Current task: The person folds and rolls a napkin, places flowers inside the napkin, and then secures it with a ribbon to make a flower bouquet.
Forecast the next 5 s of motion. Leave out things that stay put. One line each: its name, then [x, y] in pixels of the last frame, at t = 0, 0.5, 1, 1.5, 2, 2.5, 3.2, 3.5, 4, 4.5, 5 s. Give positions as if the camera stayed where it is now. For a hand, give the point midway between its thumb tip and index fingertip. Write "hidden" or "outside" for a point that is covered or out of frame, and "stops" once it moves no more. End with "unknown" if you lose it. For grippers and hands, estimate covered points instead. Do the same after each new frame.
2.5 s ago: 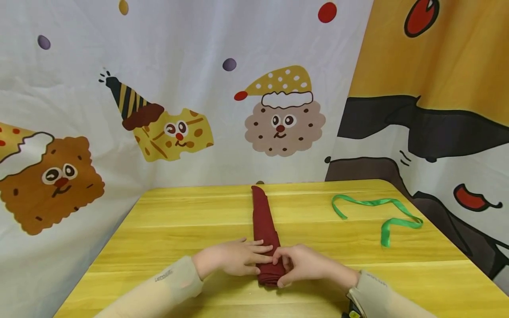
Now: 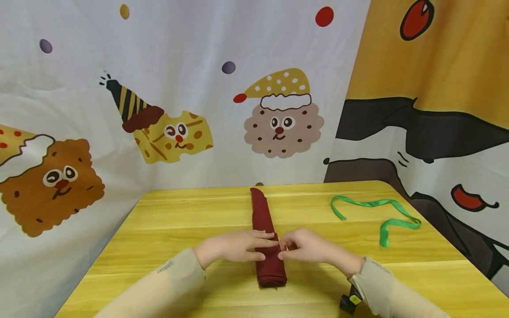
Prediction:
green satin ribbon: [387, 202] [387, 202] [387, 202] [387, 202] [392, 198] [391, 197] [383, 204] [381, 204] [365, 206] [310, 207] [301, 207]
left hand: [273, 251] [310, 202] [329, 186] [335, 197] [334, 203] [335, 203] [326, 195] [320, 196] [301, 196] [272, 196] [246, 200]
right hand: [283, 257] [316, 216] [345, 198] [349, 197] [340, 198] [334, 202] [327, 199] [323, 199] [314, 204] [311, 212] [310, 210]

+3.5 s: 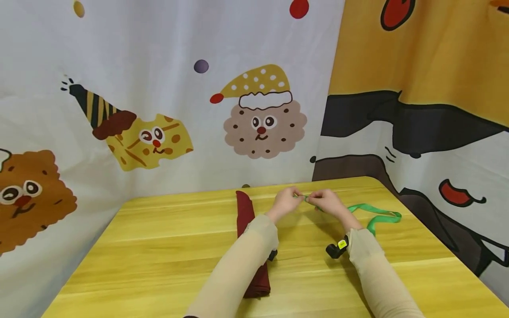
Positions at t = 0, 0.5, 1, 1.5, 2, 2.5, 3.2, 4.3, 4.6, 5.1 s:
green satin ribbon: [364, 207] [348, 210] [291, 213] [280, 213] [270, 215] [261, 217] [257, 218] [254, 223] [254, 220] [255, 218]
left hand: [305, 198] [286, 198] [254, 199] [227, 205] [202, 209] [182, 223] [170, 226] stops
right hand: [309, 200] [299, 206] [296, 214] [295, 213] [303, 214] [314, 213] [328, 212] [317, 216] [320, 213] [323, 208]

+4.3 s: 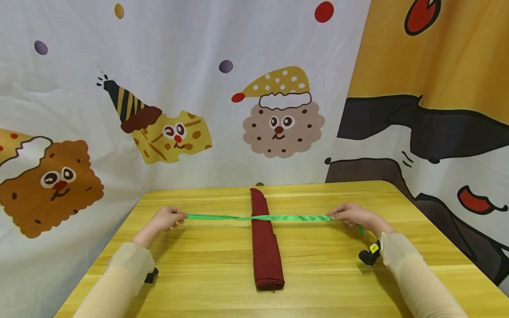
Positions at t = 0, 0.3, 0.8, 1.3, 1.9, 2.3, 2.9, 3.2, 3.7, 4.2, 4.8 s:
left hand: [186, 219] [185, 219] [187, 220] [184, 223] [183, 230] stops
right hand: [331, 216] [334, 213] [338, 208] [342, 222] [359, 222] [330, 209] [281, 219] [280, 224] [277, 226] [288, 222] [310, 214]

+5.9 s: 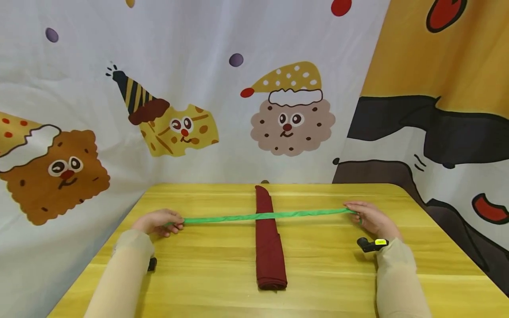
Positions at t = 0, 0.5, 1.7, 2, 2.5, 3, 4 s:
green satin ribbon: [270, 216] [267, 215] [263, 199] [264, 198] [265, 198] [261, 183] [261, 181]
left hand: [184, 224] [182, 217] [176, 198] [178, 198] [179, 194] [182, 180] [185, 179]
right hand: [348, 206] [345, 209] [344, 192] [348, 195] [345, 199] [340, 180] [338, 179]

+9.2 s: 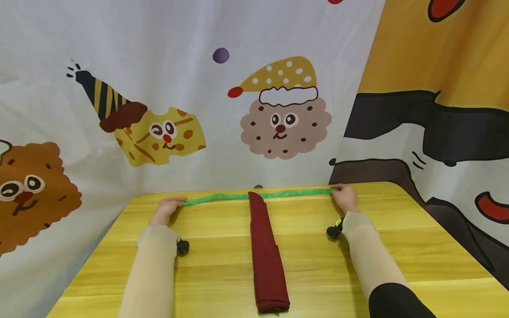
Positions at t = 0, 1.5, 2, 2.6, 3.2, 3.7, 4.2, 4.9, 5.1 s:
green satin ribbon: [258, 196] [259, 198] [259, 199] [259, 199] [257, 201] [260, 208] [259, 210] [260, 214] [260, 214]
left hand: [186, 202] [179, 205] [179, 208] [179, 211] [175, 215] [176, 220] [174, 216] [172, 220] [172, 221]
right hand: [334, 188] [342, 196] [345, 197] [345, 200] [344, 202] [349, 204] [350, 203] [352, 209] [353, 210]

